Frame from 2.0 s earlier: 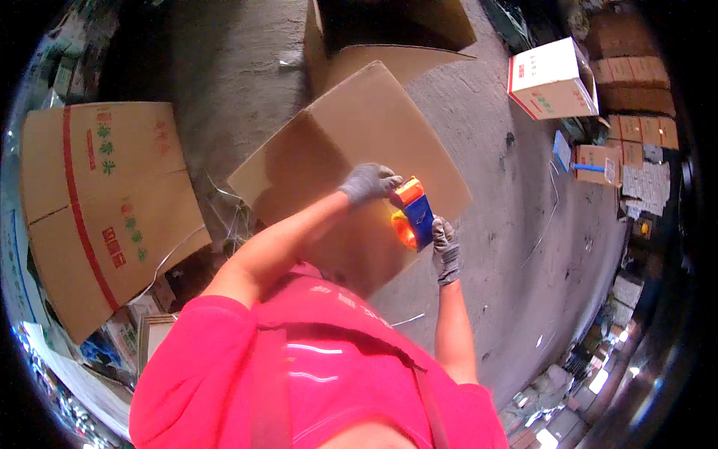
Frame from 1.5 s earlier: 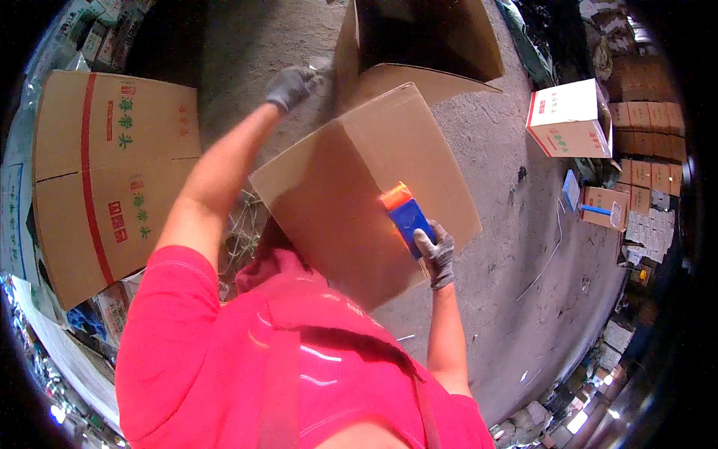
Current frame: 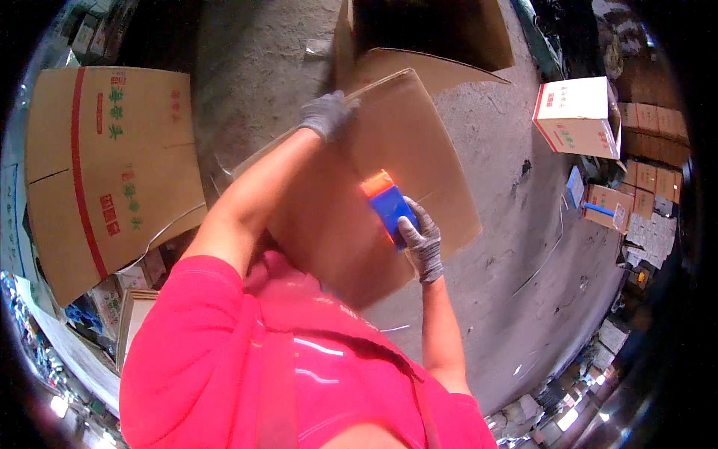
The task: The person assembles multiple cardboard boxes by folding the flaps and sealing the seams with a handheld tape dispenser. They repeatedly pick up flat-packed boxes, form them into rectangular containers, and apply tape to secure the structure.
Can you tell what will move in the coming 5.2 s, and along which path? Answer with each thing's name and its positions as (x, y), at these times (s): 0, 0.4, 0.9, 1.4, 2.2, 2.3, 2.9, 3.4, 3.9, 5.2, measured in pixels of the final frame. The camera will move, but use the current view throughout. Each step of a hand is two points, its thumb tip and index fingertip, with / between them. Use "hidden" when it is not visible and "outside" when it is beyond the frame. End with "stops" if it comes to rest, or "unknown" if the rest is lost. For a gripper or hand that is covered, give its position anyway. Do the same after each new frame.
blue and orange tape dispenser: (389, 207) (431, 301) (410, 287) (397, 287) (380, 285) (379, 286) (384, 289) (372, 316) (389, 344) (345, 245)
brown printed cardboard box: (365, 189) (368, 194) (363, 196) (349, 184) (344, 174) (344, 176) (360, 184) (379, 218) (458, 244) (440, 132)
brown printed cardboard box: (110, 174) (110, 174) (110, 174) (110, 174) (110, 174) (110, 174) (110, 174) (110, 174) (110, 174) (89, 183)
left hand: (354, 100)/(339, 103) (349, 94)/(331, 99) (346, 103)/(344, 89) (415, 269)/(431, 256) (399, 219)/(418, 204) (377, 169)/(391, 148) (336, 105)/(320, 95) (397, 169)/(383, 160) (449, 210)/(460, 199) (72, 244)/(59, 247)
right hand: (403, 219)/(405, 203) (438, 310)/(442, 297) (417, 288)/(424, 281) (403, 277)/(407, 270) (383, 261)/(387, 269) (386, 259)/(389, 269) (401, 255)/(394, 260) (386, 296)/(384, 294) (400, 327)/(405, 319) (364, 234)/(353, 235)

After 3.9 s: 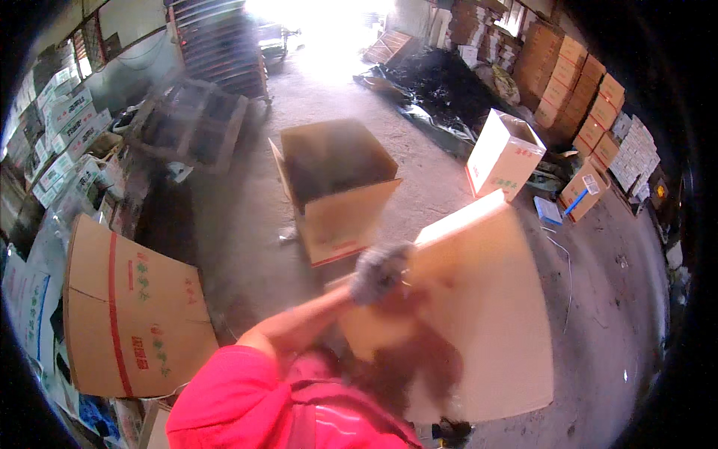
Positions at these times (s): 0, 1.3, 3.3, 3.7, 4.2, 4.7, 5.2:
blue and orange tape dispenser: (447, 433) (354, 361) (383, 428) (441, 444) (515, 440) (328, 381) (339, 364)
brown printed cardboard box: (454, 314) (396, 249) stops
brown printed cardboard box: (135, 314) (115, 323) (265, 331) (303, 384) (297, 366) (283, 349) (279, 333)
left hand: (396, 267)/(400, 256) (93, 364)/(79, 361) (222, 357)/(230, 353) (255, 376)/(268, 377) (232, 313)/(244, 313) (261, 329)/(270, 306) (241, 263)/(232, 251)
right hand: (446, 411)/(450, 404) (365, 343)/(358, 348) (394, 421)/(392, 414) (457, 443)/(453, 433) (525, 444)/(526, 436) (331, 395)/(335, 392) (328, 383)/(337, 375)

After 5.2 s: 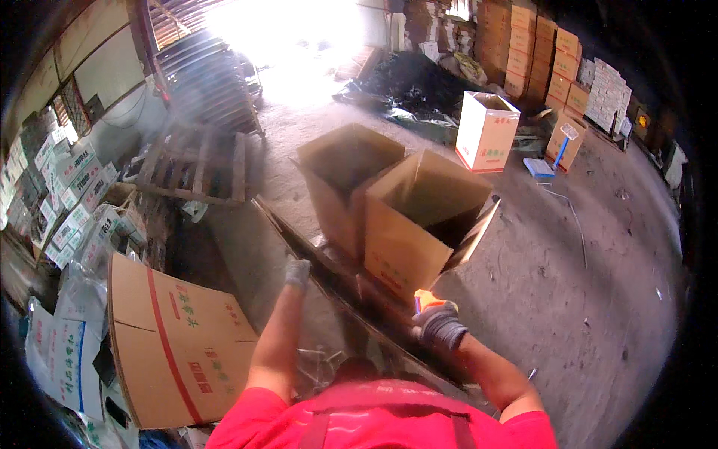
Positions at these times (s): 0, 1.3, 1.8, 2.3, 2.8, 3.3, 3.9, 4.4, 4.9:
blue and orange tape dispenser: (427, 305) (426, 269) (364, 295) (401, 234) (412, 252) (416, 264) (417, 294) (408, 290) (387, 284)
brown printed cardboard box: (361, 309) (378, 292) (366, 281) (360, 262) (355, 285) (362, 295) stops
left hand: (311, 259)/(299, 252) (336, 336)/(341, 306) (343, 348)/(351, 339) (325, 270)/(325, 252) (319, 269)/(315, 263) (322, 273)/(321, 267) (360, 284)/(357, 279) (391, 284)/(392, 289) (288, 264)/(284, 269)
right hand: (422, 325)/(427, 318) (451, 264)/(440, 258) (371, 292)/(372, 287) (411, 225)/(411, 221) (431, 237)/(425, 239) (432, 250)/(423, 254) (428, 284)/(424, 287) (419, 280)/(415, 280) (394, 280)/(393, 278)

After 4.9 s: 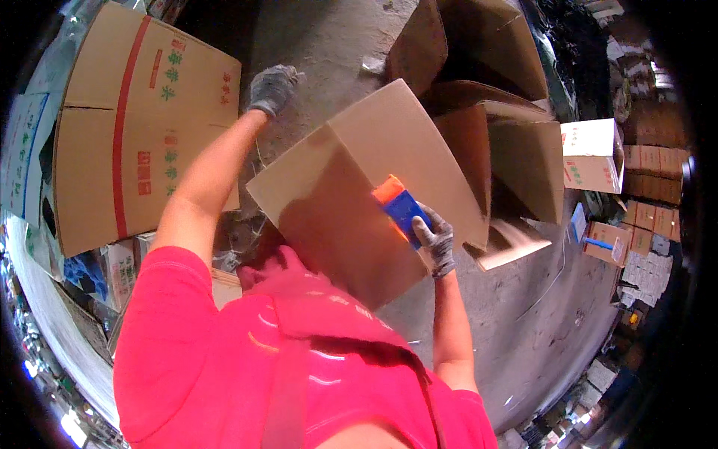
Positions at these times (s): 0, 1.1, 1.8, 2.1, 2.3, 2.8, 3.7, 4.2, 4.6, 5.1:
blue and orange tape dispenser: (403, 210) (390, 206) (451, 314) (421, 282) (420, 286) (411, 285) (395, 282) (373, 328) (343, 380) (334, 415)
brown printed cardboard box: (366, 193) (373, 197) (373, 199) (360, 192) (352, 188) (345, 187) (360, 189) (372, 216) (369, 287) (430, 339)
left hand: (305, 82)/(295, 83) (346, 115)/(335, 119) (342, 110)/(331, 99) (388, 177)/(394, 161) (440, 260)/(452, 246) (434, 262)/(451, 251) (338, 125)/(325, 110) (378, 172)/(369, 160) (431, 305)/(427, 290) (476, 369)/(495, 368)
right hand: (414, 219)/(414, 205) (406, 214)/(404, 203) (458, 318)/(462, 312) (427, 276)/(431, 273) (426, 275)/(429, 271) (388, 270)/(395, 262) (408, 258)/(407, 269) (395, 313)/(391, 311) (361, 379)/(355, 369) (358, 404)/(363, 406)

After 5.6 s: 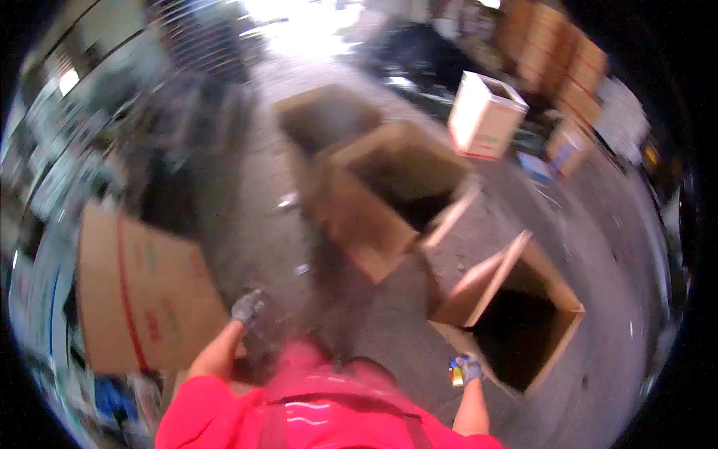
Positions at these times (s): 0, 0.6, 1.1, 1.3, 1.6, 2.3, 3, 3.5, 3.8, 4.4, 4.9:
blue and orange tape dispenser: (457, 372) hidden hidden hidden hidden (365, 422) (442, 401) (386, 338) (338, 331) (421, 288) (433, 286)
brown printed cardboard box: (144, 297) (114, 296) (113, 291) (114, 280) (135, 275) (197, 251) (292, 300) (297, 281) (281, 273) (313, 265) (294, 249)
left hand: (256, 306)/(252, 295) (108, 329)/(91, 324) (94, 324)/(83, 326) (99, 304)/(95, 311) (109, 262)/(107, 270) (172, 246)/(171, 246) (231, 243)/(242, 240) (275, 230)/(279, 219) (272, 217)/(267, 197) (225, 209)/(232, 192) (220, 236)/(229, 220)
right hand: (452, 356)/(455, 349) (346, 340)/(346, 333) (337, 353)/(339, 344) (342, 363)/(345, 353) (360, 384)/(364, 373) (360, 413)/(368, 409) (454, 401)/(456, 396) (388, 353)/(385, 350) (319, 349)/(336, 353) (400, 292)/(414, 292) (459, 279)/(452, 271)

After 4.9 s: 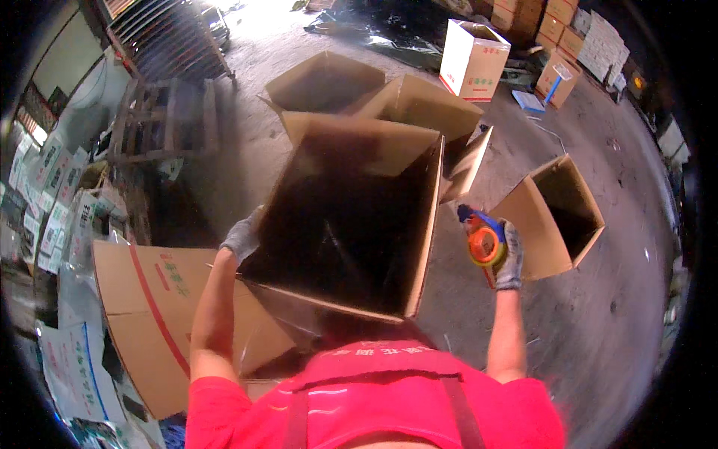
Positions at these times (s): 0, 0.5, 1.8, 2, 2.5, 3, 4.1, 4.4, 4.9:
blue and orange tape dispenser: (484, 238) (353, 203) (402, 170) (396, 204) (385, 200) (382, 230) (344, 219) (349, 224) (343, 221)
brown printed cardboard box: (342, 224) (332, 229) (324, 221) (339, 227) (344, 224) (335, 228) (324, 232) (328, 225) (319, 214)
left hand: (260, 228)/(266, 211) (311, 292)/(320, 265) (285, 206)/(278, 197) (278, 209)/(275, 201) (288, 210)/(285, 201) (281, 210)/(273, 200) (246, 203)/(241, 208) (287, 227)/(285, 228) (292, 201)/(292, 207)
right hand: (506, 228)/(498, 221) (383, 193)/(373, 190) (413, 168)/(416, 158) (403, 209)/(406, 198) (403, 193)/(395, 192) (395, 222)/(393, 221) (352, 215)/(353, 208) (356, 219)/(359, 215) (351, 217)/(353, 213)

